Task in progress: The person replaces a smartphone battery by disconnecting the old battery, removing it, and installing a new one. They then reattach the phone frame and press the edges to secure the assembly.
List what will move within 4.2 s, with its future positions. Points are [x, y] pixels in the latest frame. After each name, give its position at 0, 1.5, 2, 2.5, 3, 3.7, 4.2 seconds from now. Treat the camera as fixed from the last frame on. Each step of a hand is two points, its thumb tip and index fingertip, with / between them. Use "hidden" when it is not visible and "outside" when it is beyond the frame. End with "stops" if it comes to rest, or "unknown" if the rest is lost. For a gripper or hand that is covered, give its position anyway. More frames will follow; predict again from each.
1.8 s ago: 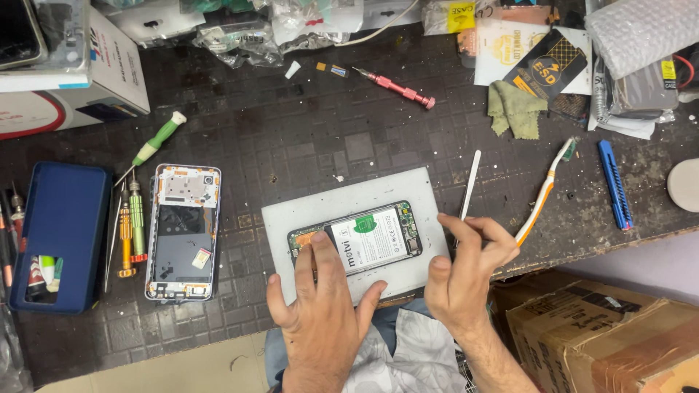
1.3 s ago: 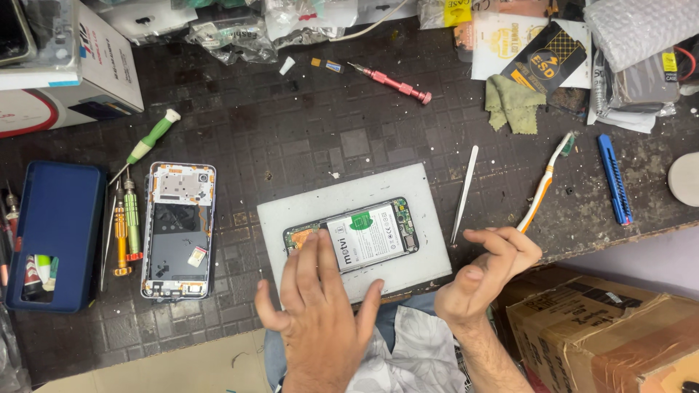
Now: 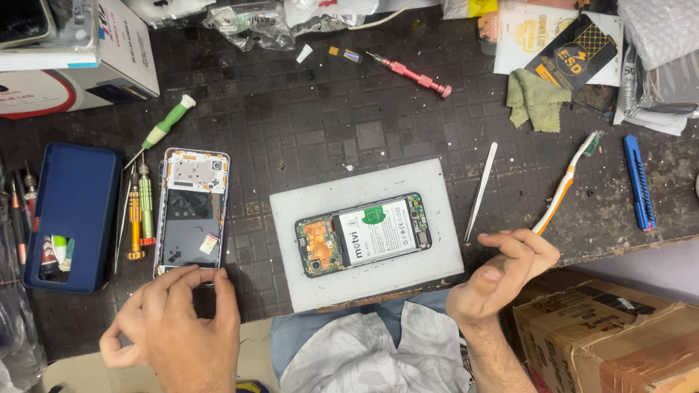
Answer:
white and lavender phone mid-frame: [192, 216] [189, 215] [188, 212] [185, 210] [178, 208] [159, 198] [160, 178]
left hand: [220, 276]/[210, 288] [209, 279]/[197, 284] [199, 274]/[182, 274] [197, 272]/[182, 274] [191, 275]/[174, 285] [155, 252]/[144, 264] [101, 234]/[96, 242]

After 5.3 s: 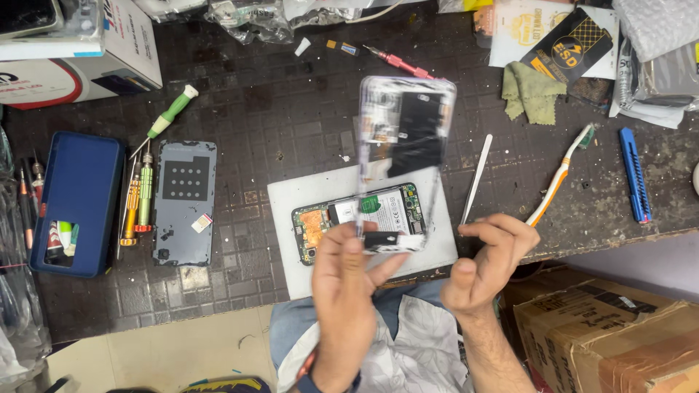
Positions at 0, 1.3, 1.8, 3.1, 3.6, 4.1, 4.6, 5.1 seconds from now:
white and lavender phone mid-frame: [400, 164] [388, 243] [383, 252] [389, 256] [390, 255] [393, 256] [389, 256] [356, 219]
left hand: [352, 240]/[364, 231] [422, 306]/[421, 290] [433, 312]/[427, 297] [386, 287]/[387, 284] [381, 282]/[378, 271] [380, 306]/[314, 232] [354, 292]/[325, 228] [329, 263]/[280, 203]
right hand: [465, 262]/[467, 228] [400, 301]/[435, 217] [425, 304]/[439, 223] [424, 300]/[449, 233] [428, 303]/[451, 234] [446, 305]/[441, 219] [446, 299]/[430, 217] [416, 249]/[434, 190]

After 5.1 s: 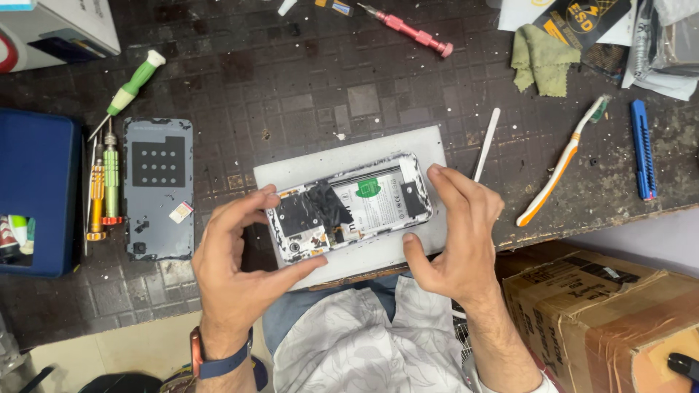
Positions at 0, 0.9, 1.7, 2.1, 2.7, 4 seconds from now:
white and lavender phone mid-frame: [351, 207] [347, 211] [342, 201] [342, 196] [336, 197] [336, 194]
left hand: [321, 257]/[262, 191] [320, 258]/[271, 186] [310, 259]/[240, 174] [311, 252]/[241, 176] [304, 251]/[234, 176] [305, 250]/[237, 176]
right hand: [414, 237]/[436, 174] [360, 264]/[355, 239] [345, 236]/[338, 221] [344, 235]/[336, 217] [338, 236]/[333, 224] [337, 235]/[332, 223]

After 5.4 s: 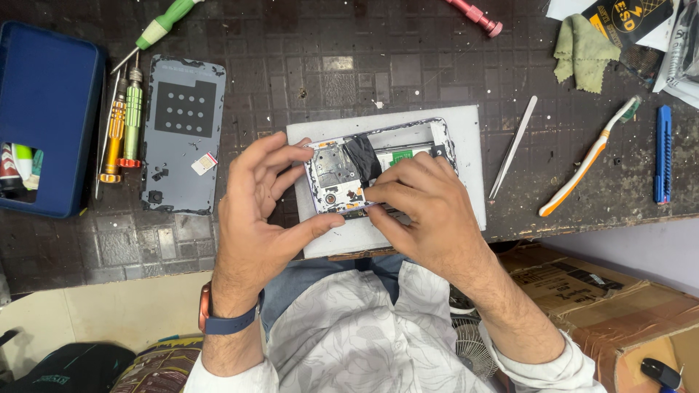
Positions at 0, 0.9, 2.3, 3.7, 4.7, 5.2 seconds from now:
white and lavender phone mid-frame: [379, 167] [378, 166] [380, 168] [389, 171] [398, 166] [396, 166]
left hand: [342, 222]/[282, 135] [342, 221]/[280, 135] [346, 212]/[287, 140] [362, 236]/[356, 211] [359, 234]/[346, 201] [355, 230]/[347, 200]
right hand: [371, 209]/[370, 198] [370, 209]/[370, 196] [369, 210]/[370, 195] [372, 212]/[372, 195] [379, 207]/[383, 191] [374, 205]/[381, 188]

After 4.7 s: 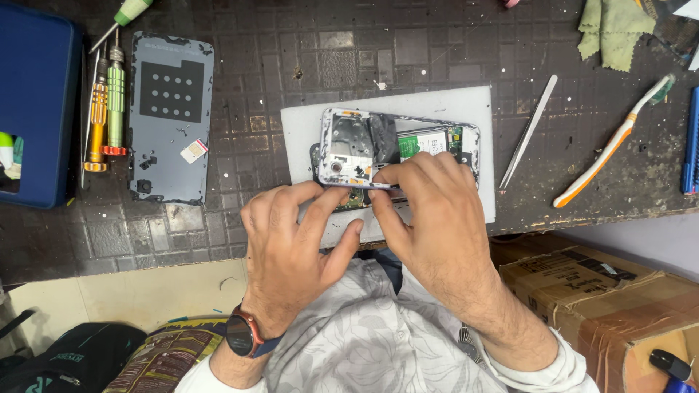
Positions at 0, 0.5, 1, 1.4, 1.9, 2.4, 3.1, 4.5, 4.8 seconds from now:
white and lavender phone mid-frame: [399, 153] [396, 152] [400, 152] [404, 142] [404, 136] [406, 153] [395, 164] [388, 156] [392, 156]
left hand: [355, 225]/[342, 190] [352, 221]/[343, 189] [350, 214]/[344, 188] [343, 214]/[336, 187] [341, 203]/[329, 173] [340, 178]/[356, 144] [337, 191]/[347, 166] [336, 210]/[340, 201] [339, 208]/[334, 199]
right hand: [377, 197]/[382, 180] [372, 195]/[380, 177] [389, 198]/[383, 173] [394, 186]/[388, 160] [423, 183]/[409, 148] [428, 186]/[418, 173] [387, 199]/[386, 178] [368, 199]/[371, 179] [370, 199]/[375, 179]

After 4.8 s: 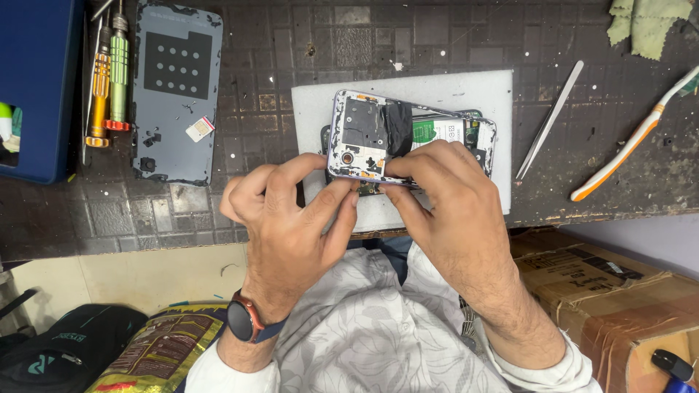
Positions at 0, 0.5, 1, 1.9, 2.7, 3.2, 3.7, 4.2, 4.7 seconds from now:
left hand: [351, 196]/[347, 187] [352, 202]/[355, 189] [359, 202]/[367, 186] [360, 204]/[357, 182] [357, 201]/[364, 180] [361, 207]/[363, 181] [357, 202]/[360, 184] [352, 204]/[362, 184] [362, 207]/[365, 180]

